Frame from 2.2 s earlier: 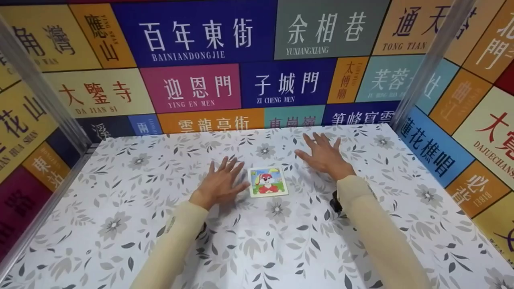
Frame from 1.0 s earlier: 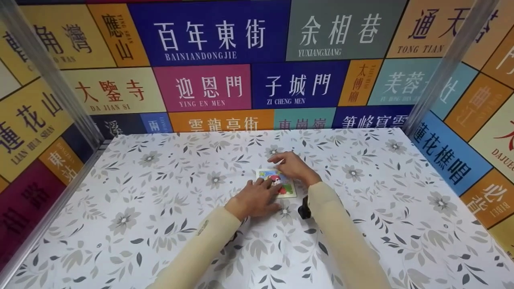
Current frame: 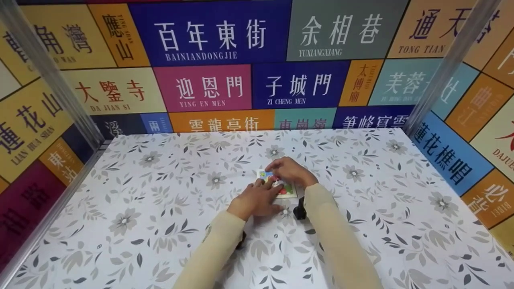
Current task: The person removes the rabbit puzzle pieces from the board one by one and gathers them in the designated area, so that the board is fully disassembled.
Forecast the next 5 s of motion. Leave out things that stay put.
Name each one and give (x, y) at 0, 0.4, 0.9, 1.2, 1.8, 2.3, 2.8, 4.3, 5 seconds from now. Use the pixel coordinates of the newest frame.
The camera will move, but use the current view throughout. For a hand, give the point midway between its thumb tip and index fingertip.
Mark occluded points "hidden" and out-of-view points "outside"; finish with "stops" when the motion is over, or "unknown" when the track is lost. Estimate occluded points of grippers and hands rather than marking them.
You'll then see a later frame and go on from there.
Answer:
blue and green corner puzzle piece: (265, 174) (265, 174) (265, 174) (264, 173) (265, 173) (272, 168) (296, 166) (312, 172) hidden
right hand: (276, 168) (276, 169) (275, 169) (274, 169) (271, 165) (279, 159) (304, 156) (309, 156) (282, 163)

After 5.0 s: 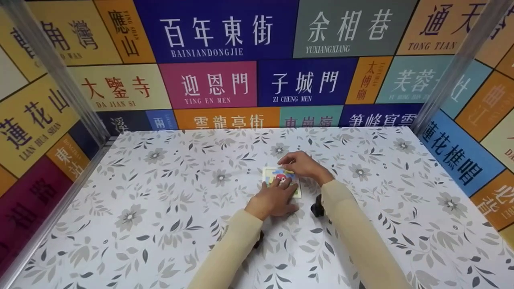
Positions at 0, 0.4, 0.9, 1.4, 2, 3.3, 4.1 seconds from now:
blue and red rabbit-ear puzzle piece: (280, 174) (280, 174) (280, 175) (281, 175) (280, 175) (280, 173) (290, 168)
right hand: (287, 161) (285, 164) (285, 167) (287, 168) (287, 168) (291, 163) (299, 159)

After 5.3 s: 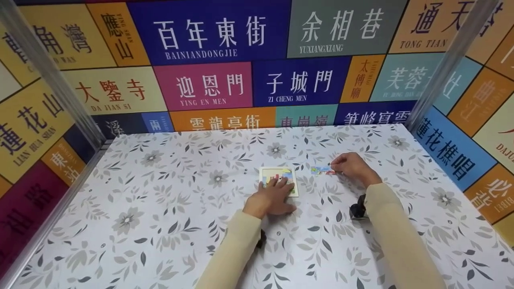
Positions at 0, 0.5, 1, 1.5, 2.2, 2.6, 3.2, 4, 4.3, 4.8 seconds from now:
yellow and blue corner puzzle piece: (287, 172) (287, 172) (287, 172) (287, 175) (286, 174) (294, 168) (320, 165) (348, 170) stops
right hand: (337, 163) (319, 157) (294, 167) (292, 170) (293, 169) (300, 159) (326, 157) (352, 164) (351, 164) (334, 153)

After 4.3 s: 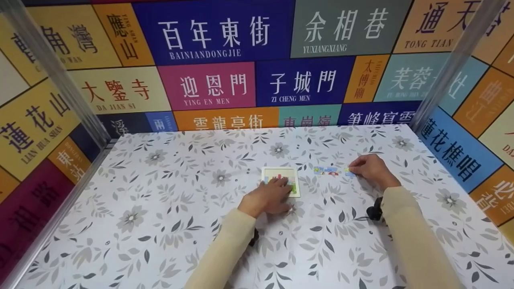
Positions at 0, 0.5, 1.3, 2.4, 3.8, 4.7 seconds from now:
pale blue and yellow edge puzzle piece: (267, 179) (267, 179) (267, 179) (269, 180) (316, 174) (322, 182)
right hand: (354, 164) (337, 154) (280, 162) (278, 173) (323, 167) (328, 176)

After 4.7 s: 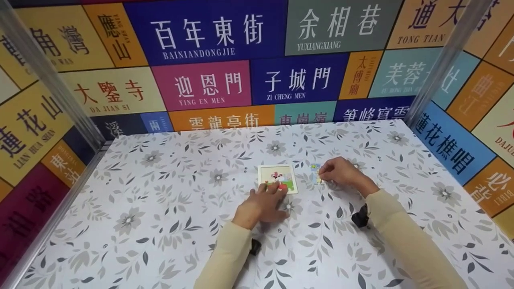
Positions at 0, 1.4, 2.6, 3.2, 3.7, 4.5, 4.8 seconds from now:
red and white rabbit-face puzzle piece: (276, 176) (276, 176) (277, 177) (311, 170) (332, 180) (331, 179) hidden
right hand: (325, 173) (293, 165) (280, 167) (315, 160) (336, 171) (332, 170) (314, 165)

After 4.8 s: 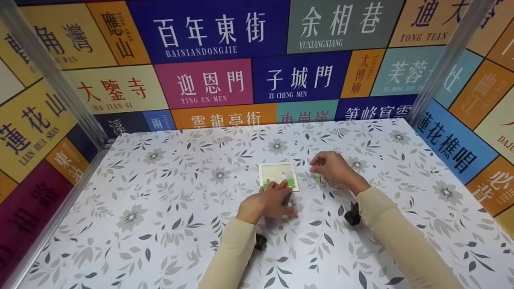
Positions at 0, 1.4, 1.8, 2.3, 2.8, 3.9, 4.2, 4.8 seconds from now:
pale blue and green edge puzzle piece: (288, 176) (288, 175) (307, 171) (341, 174) (352, 178) hidden hidden (351, 181)
right hand: (316, 163) (297, 168) (311, 160) (344, 163) (358, 171) (299, 159) (285, 164) (276, 172)

